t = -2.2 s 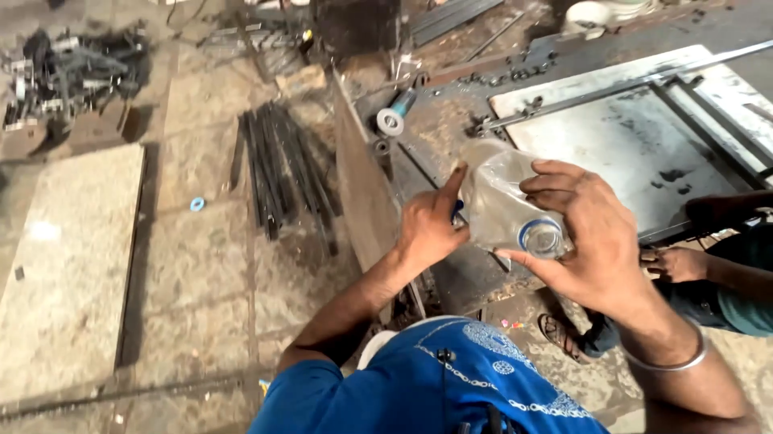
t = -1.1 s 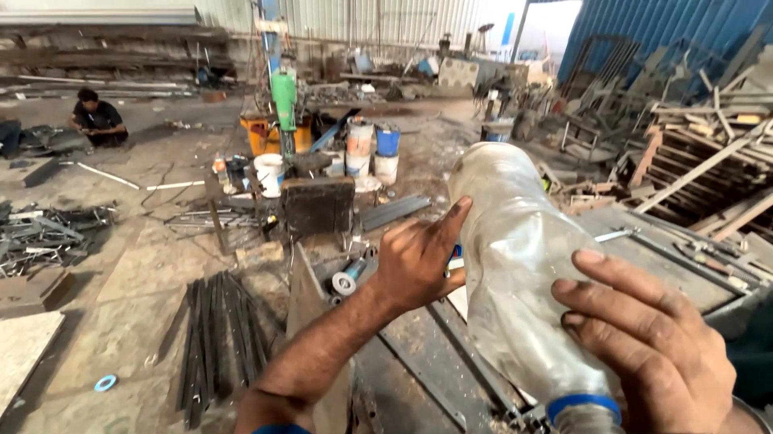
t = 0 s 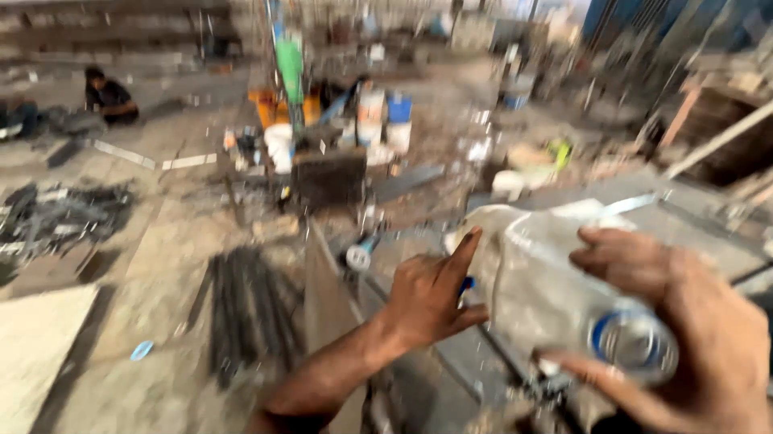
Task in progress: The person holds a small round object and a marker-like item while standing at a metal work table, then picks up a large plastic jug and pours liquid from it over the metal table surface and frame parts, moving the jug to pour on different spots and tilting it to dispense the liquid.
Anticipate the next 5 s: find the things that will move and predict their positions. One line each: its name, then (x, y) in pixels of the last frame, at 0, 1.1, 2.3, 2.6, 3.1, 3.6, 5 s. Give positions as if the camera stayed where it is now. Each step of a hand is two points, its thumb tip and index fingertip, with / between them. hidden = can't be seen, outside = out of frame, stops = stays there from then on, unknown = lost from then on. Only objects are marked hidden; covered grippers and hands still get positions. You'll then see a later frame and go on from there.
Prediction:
clear plastic bottle: (556, 283) (493, 398) (475, 391) (474, 390) (473, 395) (474, 388) (491, 307)
small blue bottle cap: (466, 285) (449, 424) (458, 422) (457, 424) (457, 425) (443, 413) (416, 283)
left hand: (489, 315)/(473, 231) (470, 433)/(455, 397) outside/(466, 396) outside/(465, 398) outside/(462, 400) (464, 432)/(443, 378) (432, 281)/(418, 229)
right hand: (552, 352)/(594, 275) (493, 404)/(515, 385) (473, 407)/(491, 383) (471, 407)/(488, 381) (468, 410)/(487, 384) (472, 397)/(494, 366) (553, 405)/(563, 379)

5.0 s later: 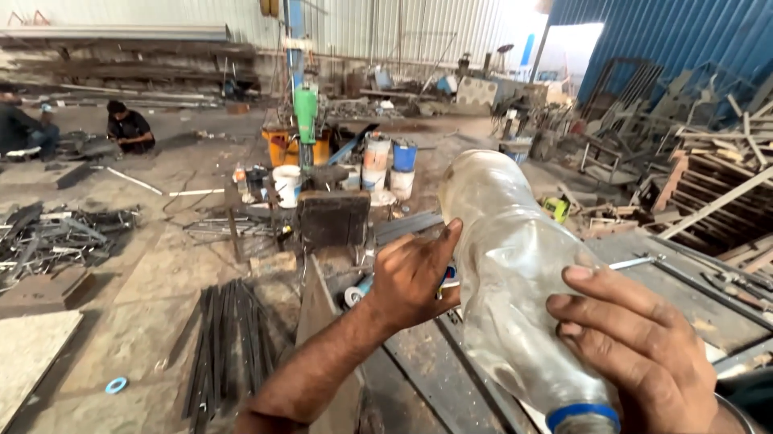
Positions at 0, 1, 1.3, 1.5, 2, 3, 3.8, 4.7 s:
clear plastic bottle: (519, 283) (516, 250) (525, 281) (529, 286) (507, 385) outside outside outside
small blue bottle cap: (449, 272) (440, 243) (439, 280) (446, 298) outside outside outside hidden
left hand: (461, 276)/(456, 221) (472, 262)/(450, 190) (469, 296)/(446, 226) (477, 328)/(451, 246) outside/(403, 419) outside outside outside
right hand: (575, 351)/(583, 326) (574, 349)/(589, 306) (565, 347)/(582, 298) (535, 340)/(582, 261) (511, 392)/(534, 378) outside outside outside

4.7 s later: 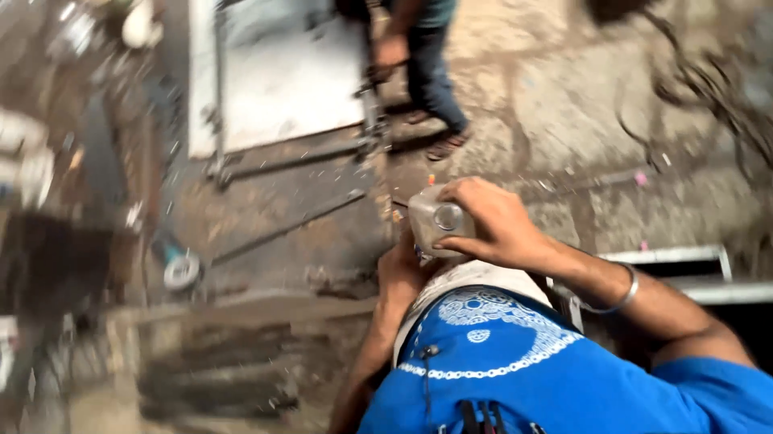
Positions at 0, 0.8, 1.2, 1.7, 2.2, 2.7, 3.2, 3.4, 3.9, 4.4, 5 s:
clear plastic bottle: (436, 219) (277, 260) (339, 261) (352, 254) (364, 232) (351, 225) (360, 228) (367, 237) (371, 238) (378, 235) (372, 227)
left hand: (447, 256)/(410, 212) (341, 233)/(299, 208) (384, 278)/(370, 279) (386, 277)/(375, 275) (387, 258)/(378, 254) (368, 263)/(325, 233) (371, 263)/(334, 231) (379, 268)/(342, 236) (393, 265)/(351, 233) (396, 258)/(357, 228) (389, 249)/(350, 215)
right hand: (440, 246)/(443, 199) (340, 308)/(279, 275) (360, 302)/(343, 266) (367, 290)/(351, 258) (376, 261)/(365, 229) (365, 251)/(358, 220) (376, 259)/(361, 227) (383, 262)/(369, 231) (385, 264)/(376, 233) (389, 261)/(379, 230) (386, 249)/(377, 217)

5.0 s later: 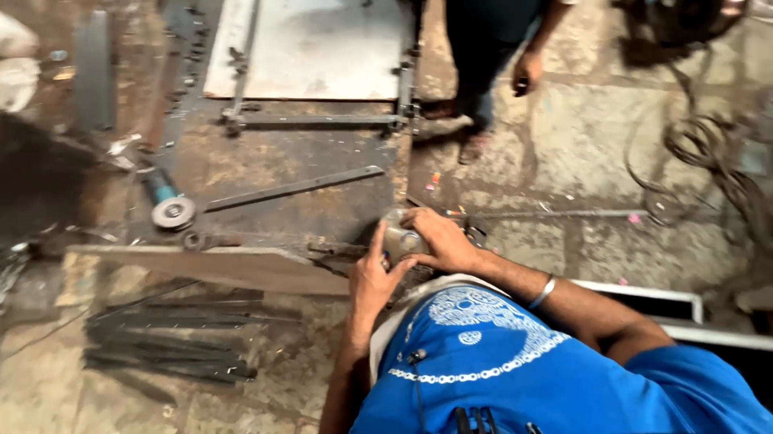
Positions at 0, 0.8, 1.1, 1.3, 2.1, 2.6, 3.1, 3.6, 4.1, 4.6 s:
clear plastic bottle: (402, 235) (404, 235) (401, 234) (403, 235) (400, 240) (411, 236) (396, 229) (436, 212) (430, 204) (424, 184)
small blue bottle cap: hidden (388, 258) (389, 262) (395, 265) (400, 275) (417, 269) (403, 275) (409, 234) stops
left hand: (416, 261)/(382, 219) (418, 261)/(382, 220) (417, 261)/(378, 225) (418, 263)/(380, 231) (421, 270)/(382, 244) (437, 266)/(397, 239) (420, 259)/(384, 236) (434, 240)/(407, 199) (436, 235)/(410, 199) (434, 232)/(404, 198)
right hand: (412, 260)/(409, 226) (410, 260)/(408, 225) (409, 259)/(406, 224) (409, 257)/(406, 222) (408, 255)/(400, 218) (422, 244)/(413, 205) (405, 246)/(392, 208) (448, 240)/(439, 202) (447, 237)/(436, 199) (447, 227)/(434, 192)

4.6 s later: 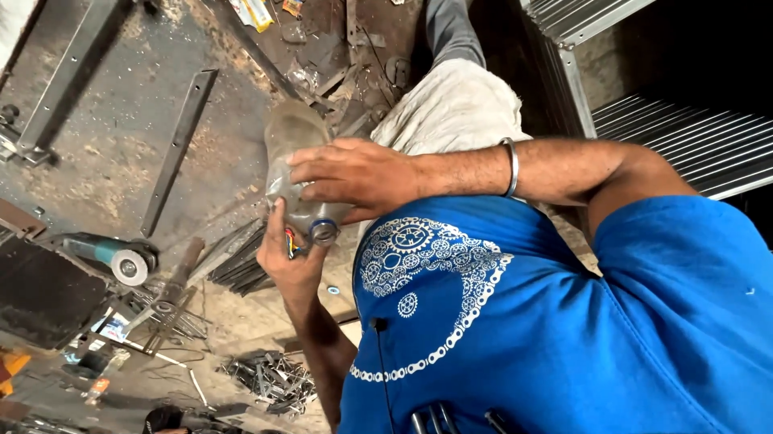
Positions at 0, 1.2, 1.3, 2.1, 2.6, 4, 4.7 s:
clear plastic bottle: (302, 175) (340, 194) (349, 185) (349, 177) (350, 186) (363, 198) (371, 197)
small blue bottle cap: (291, 242) (328, 226) (337, 220) (348, 214) hidden hidden hidden
left hand: (334, 227)/(279, 200) (345, 216)/(316, 188) (349, 214)/(324, 189) (363, 213)/(345, 188) (391, 211)/(375, 206) (386, 221)/(376, 220) (399, 220)/(383, 214)
right hand: (344, 223)/(305, 193) (355, 225)/(343, 182) (360, 219)/(348, 176) (369, 202)/(363, 150) (363, 211)/(351, 165) (380, 213)/(368, 163) (385, 211)/(374, 159)

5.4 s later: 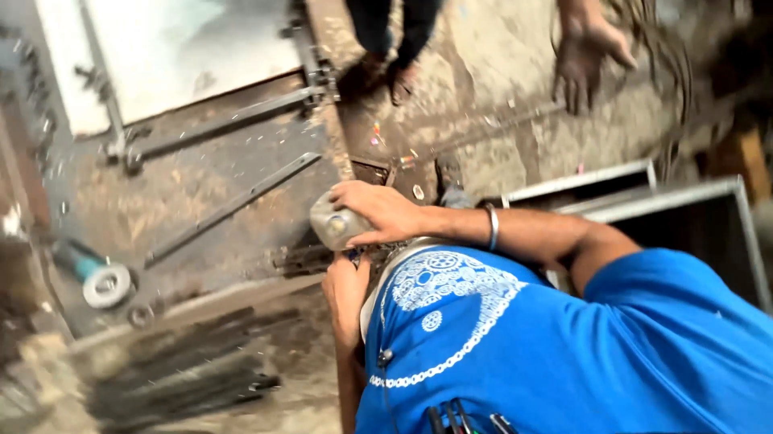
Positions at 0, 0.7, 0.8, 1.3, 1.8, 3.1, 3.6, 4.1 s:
clear plastic bottle: (338, 222) (345, 216) (347, 215) (349, 210) (357, 215) (358, 218) (352, 215) (385, 207)
small blue bottle cap: (354, 256) (354, 254) (359, 253) (368, 250) (365, 250) (369, 254) (367, 253) (388, 247)
left hand: (371, 252)/(352, 254) (377, 248)/(351, 253) (381, 246)/(354, 252) (389, 240)/(353, 234) (386, 243)/(356, 247) (392, 245)/(361, 246) (389, 242)/(362, 250) (408, 246)/(383, 248)
right hand: (351, 247)/(336, 208) (364, 248)/(336, 210) (365, 246)/(337, 207) (369, 242)/(341, 200) (375, 245)/(345, 209) (374, 247)/(347, 212) (372, 245)/(343, 208) (397, 227)/(383, 187)

